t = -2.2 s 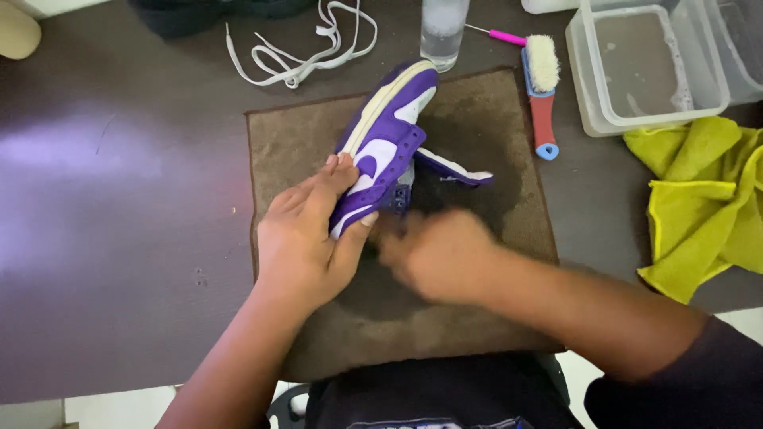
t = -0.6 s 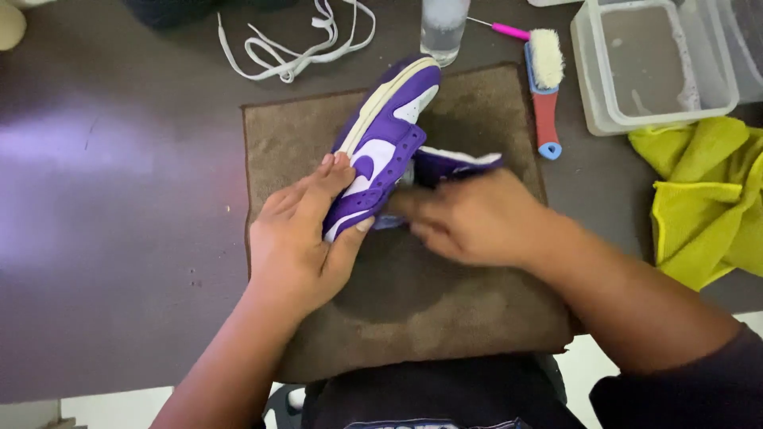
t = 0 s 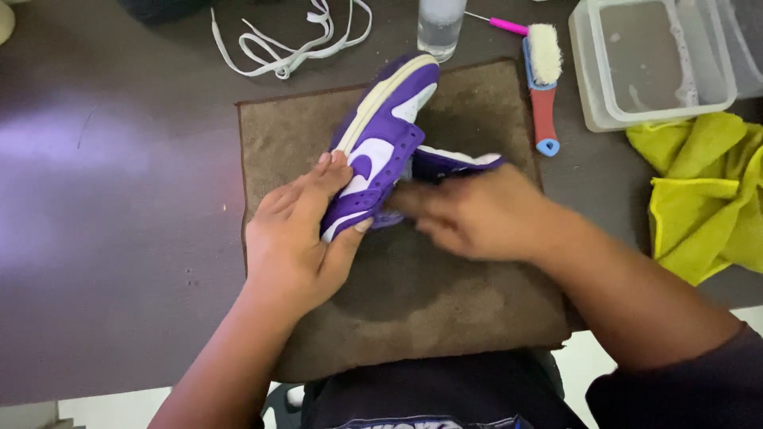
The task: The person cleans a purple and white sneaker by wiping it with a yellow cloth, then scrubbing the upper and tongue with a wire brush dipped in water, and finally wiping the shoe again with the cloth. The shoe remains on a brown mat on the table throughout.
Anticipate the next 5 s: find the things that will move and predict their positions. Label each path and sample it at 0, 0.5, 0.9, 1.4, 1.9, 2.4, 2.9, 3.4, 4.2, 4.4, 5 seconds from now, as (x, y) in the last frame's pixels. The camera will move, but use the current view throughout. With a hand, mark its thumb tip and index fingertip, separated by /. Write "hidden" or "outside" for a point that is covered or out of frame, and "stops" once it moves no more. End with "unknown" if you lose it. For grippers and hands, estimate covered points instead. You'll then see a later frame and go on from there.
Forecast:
brown wooden scrub brush: (409, 199) (409, 209) (412, 204) (415, 186) (422, 185) (421, 188) (413, 192) stops
right hand: (425, 225)/(388, 198) (404, 228)/(398, 204) (409, 221)/(381, 195) (408, 211)/(421, 199) (427, 204)/(406, 178) (414, 204)/(408, 185) (405, 211)/(413, 189) (413, 218)/(395, 202) (402, 219)/(403, 192) (414, 210)/(405, 185) (402, 213)/(390, 192)

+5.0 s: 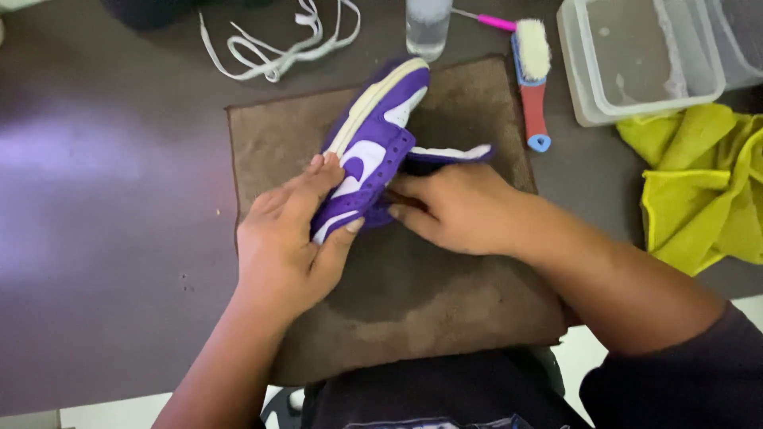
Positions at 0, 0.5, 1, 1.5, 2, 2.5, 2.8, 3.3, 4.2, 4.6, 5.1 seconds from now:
purple and white sneaker: (367, 153) (368, 155) (353, 145) (346, 142) (332, 143) (308, 141) (304, 141) (307, 146) stops
brown wooden scrub brush: (405, 194) (407, 182) (473, 177) (438, 202) (495, 90) (450, 139) (447, 144) (454, 148) stops
clear plastic bottle: (427, 24) (427, 24) (427, 24) (427, 24) (427, 24) (427, 24) (427, 24) (424, 8) (555, 51) (534, 96) (519, 92)
left hand: (349, 222)/(338, 170) (352, 223)/(337, 172) (341, 214)/(324, 163) (338, 204)/(325, 164) (319, 196)/(311, 154) (300, 192)/(289, 150) (300, 195)/(285, 152) (304, 197)/(290, 156) (313, 199)/(295, 156) stops
right hand: (396, 212)/(384, 191) (400, 201)/(400, 177) (488, 210)/(479, 182) (454, 232)/(447, 182) (504, 123)/(507, 65) (457, 196)/(445, 155) (459, 167)/(467, 132) (423, 35)/outside (545, 82)/(575, 0) (537, 126)/(546, 53) (536, 114)/(535, 47)

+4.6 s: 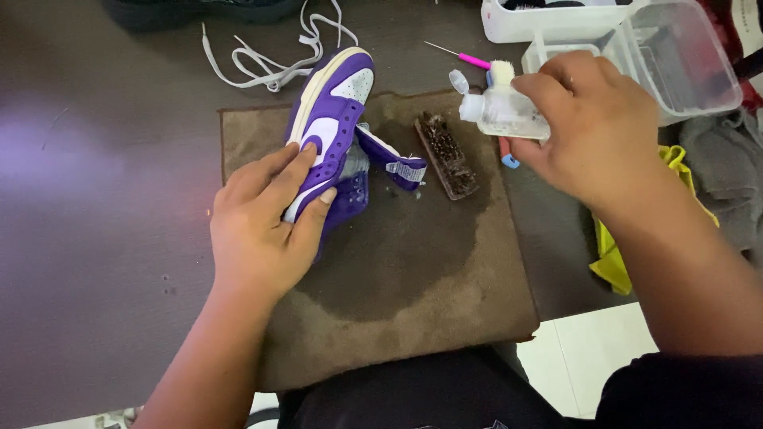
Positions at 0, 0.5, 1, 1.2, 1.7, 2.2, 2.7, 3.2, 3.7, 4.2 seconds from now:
purple and white sneaker: (328, 143) (327, 142) (329, 142) (329, 142) (331, 142) (331, 143) (333, 142) (336, 142) (348, 154) (345, 147)
brown wooden scrub brush: (446, 155) (446, 155) (446, 155) (446, 155) (446, 155) (446, 155) (446, 155) (445, 150) (485, 115) (418, 205)
clear plastic bottle: (515, 113) (506, 108) (505, 111) (510, 105) (497, 47) (451, 33) (451, 40) (450, 52) stops
left hand: (323, 191)/(311, 151) (323, 192)/(309, 151) (323, 193)/(310, 153) (326, 193)/(312, 152) (327, 195)/(315, 154) (331, 197)/(316, 156) (334, 199)/(320, 157) (335, 198)/(320, 156) (350, 208)/(341, 155) (347, 203)/(337, 155)
right hand: (512, 142)/(521, 82) (512, 132)/(514, 76) (511, 132)/(509, 82) (510, 133)/(515, 76) (479, 60)/(512, 16) (438, 36)/(464, 13) (441, 53)/(481, 11) (432, 190)/(480, 166) (485, 150)/(501, 111) (433, 203)/(412, 199)

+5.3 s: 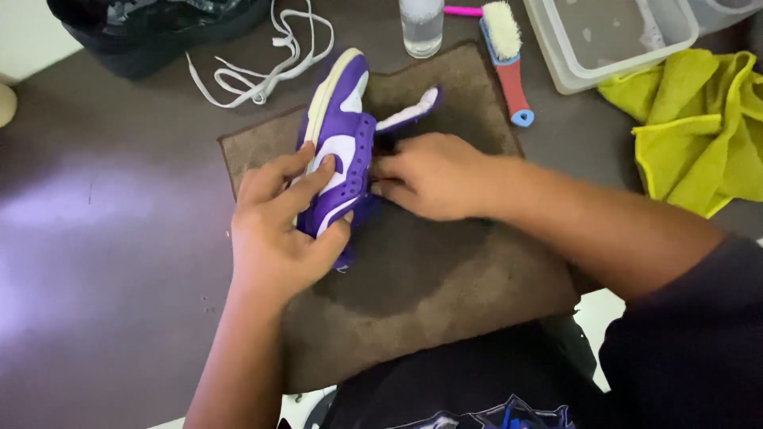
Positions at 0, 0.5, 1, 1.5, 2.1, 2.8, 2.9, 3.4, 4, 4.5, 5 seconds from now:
brown wooden scrub brush: (381, 170) (383, 166) (382, 172) (383, 177) (378, 196) (394, 152) (388, 165) (398, 146) (386, 160) (395, 163) (390, 158)
right hand: (379, 189)/(381, 186) (388, 189)/(370, 178) (376, 200)/(383, 189) (381, 206)/(369, 191) (377, 234)/(348, 208) (397, 180)/(367, 163) (389, 198)/(386, 182) (405, 179)/(372, 163) (384, 190)/(383, 173) (405, 200)/(364, 173) (395, 186)/(385, 177)

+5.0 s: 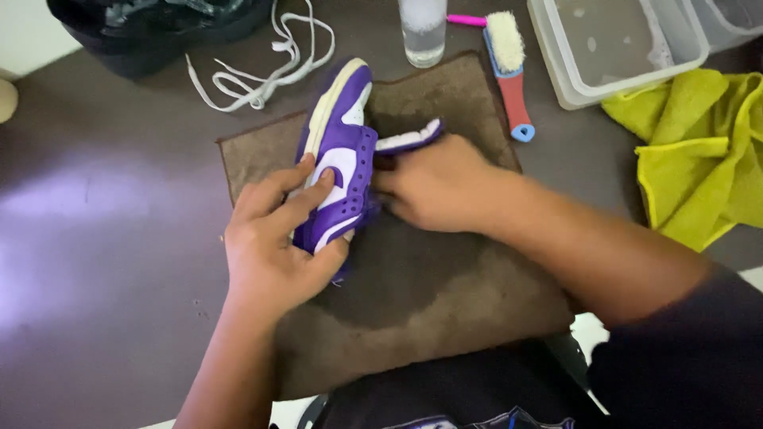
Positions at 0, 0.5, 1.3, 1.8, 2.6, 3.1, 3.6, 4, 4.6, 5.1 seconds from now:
brown wooden scrub brush: (384, 172) (382, 185) (376, 209) (388, 203) (382, 203) (368, 224) (381, 216) (380, 206) (359, 240) (379, 199)
left hand: (338, 234)/(331, 181) (338, 231)/(325, 181) (337, 231)/(324, 177) (338, 229)/(321, 179) (335, 229)/(321, 181) (331, 228)/(319, 180) (331, 231)/(317, 181) stops
right hand: (391, 197)/(382, 186) (392, 217)/(364, 193) (389, 245)/(349, 219) (415, 233)/(365, 215) (398, 236)/(360, 215) (379, 260)/(345, 238) (409, 249)/(358, 225) (404, 237)/(355, 217) (378, 275)/(330, 250) (401, 229)/(351, 209)

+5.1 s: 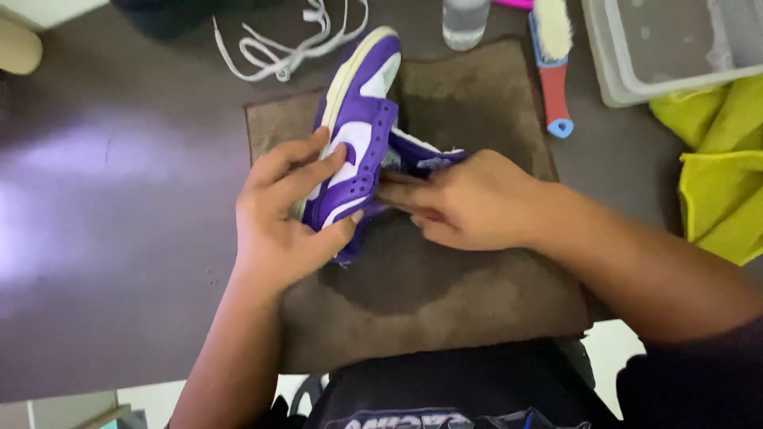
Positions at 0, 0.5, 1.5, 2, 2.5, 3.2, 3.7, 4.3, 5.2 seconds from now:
brown wooden scrub brush: (403, 184) (382, 205) (380, 206) (381, 221) (398, 195) (396, 194) (402, 180) (408, 171) (410, 153)
right hand: (422, 217)/(373, 191) (394, 243)/(360, 215) (389, 242)/(358, 219) (407, 256)/(355, 239) (419, 232)/(369, 205) (422, 227)/(368, 205) (411, 222)/(369, 188) (418, 197)/(394, 180) (415, 174)/(383, 171)

